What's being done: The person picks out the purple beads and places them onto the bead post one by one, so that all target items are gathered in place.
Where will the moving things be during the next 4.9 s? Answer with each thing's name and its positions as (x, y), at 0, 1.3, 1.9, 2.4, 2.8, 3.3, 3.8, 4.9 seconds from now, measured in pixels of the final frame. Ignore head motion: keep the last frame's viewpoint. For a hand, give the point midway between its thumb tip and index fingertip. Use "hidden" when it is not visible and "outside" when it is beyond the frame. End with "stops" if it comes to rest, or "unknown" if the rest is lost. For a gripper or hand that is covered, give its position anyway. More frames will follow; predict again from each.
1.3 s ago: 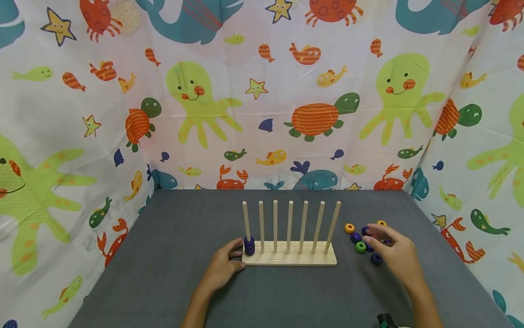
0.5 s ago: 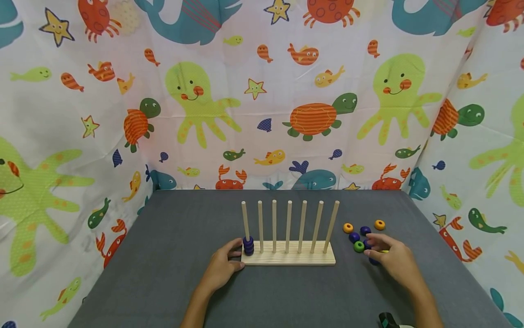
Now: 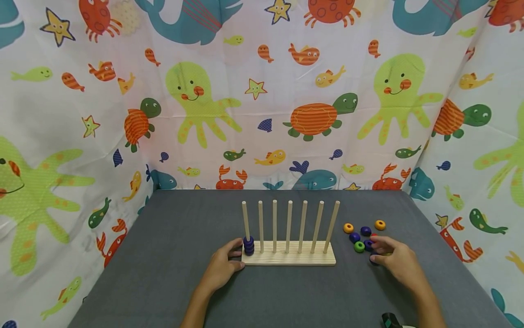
purple bead: (373, 259) (372, 251) (366, 234) (360, 216) (358, 203) (336, 194) (303, 193) (256, 200)
right hand: (370, 245) (369, 247) (362, 233) (359, 214) (357, 202) (336, 195) (305, 196) (259, 202)

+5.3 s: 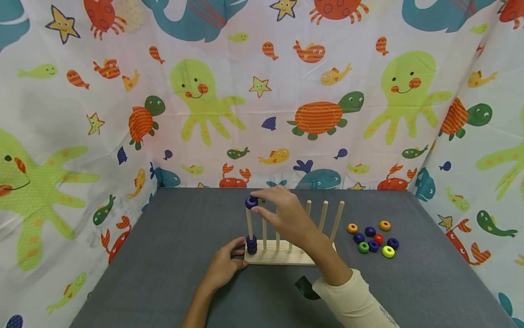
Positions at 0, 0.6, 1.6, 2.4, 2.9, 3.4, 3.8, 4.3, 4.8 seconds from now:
purple bead: (251, 201) (248, 199) (251, 236) stops
right hand: (255, 203) (250, 200) (261, 201) (316, 200) (354, 200) (380, 208) (390, 219) (393, 231) (395, 238)

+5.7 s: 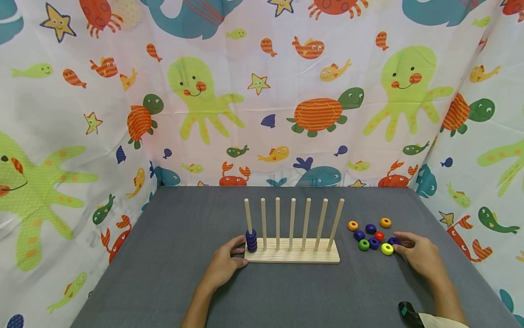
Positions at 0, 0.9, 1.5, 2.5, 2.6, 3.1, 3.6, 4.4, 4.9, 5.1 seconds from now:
purple bead: (395, 241) (393, 227) (376, 215) (345, 185) (340, 184) (303, 187) (273, 194) (251, 201) stops
right hand: (394, 239) (389, 226) (375, 214) (347, 186) (342, 185) (306, 190) (276, 196) (254, 201) (249, 198) (249, 199)

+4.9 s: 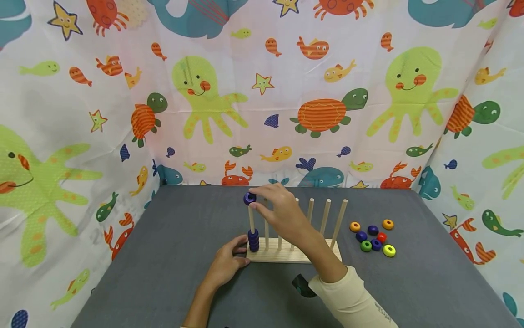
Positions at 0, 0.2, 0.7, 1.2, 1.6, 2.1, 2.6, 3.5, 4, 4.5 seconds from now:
purple bead: (250, 199) (250, 198) (253, 229) stops
right hand: (252, 198) (252, 199) (257, 198) (282, 198) (313, 201) (344, 206) (369, 214) (379, 230) (377, 237) (376, 240)

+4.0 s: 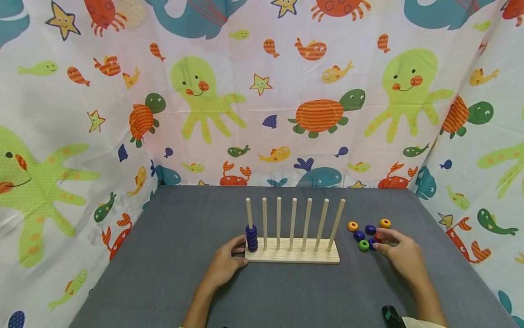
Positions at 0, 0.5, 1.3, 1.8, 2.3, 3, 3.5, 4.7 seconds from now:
purple bead: (373, 243) (373, 243) (375, 244) (376, 235) (371, 222) (362, 201) (347, 189) (271, 199)
right hand: (374, 236) (373, 239) (373, 242) (374, 233) (370, 221) (363, 201) (347, 190) (273, 200)

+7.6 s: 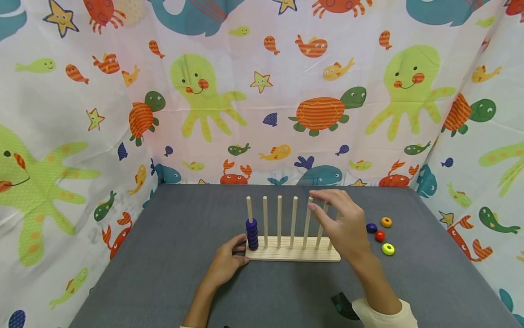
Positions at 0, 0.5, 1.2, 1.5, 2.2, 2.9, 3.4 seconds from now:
right hand: (312, 201) (341, 202) (368, 210) (367, 214) (361, 224) (355, 232) (354, 237)

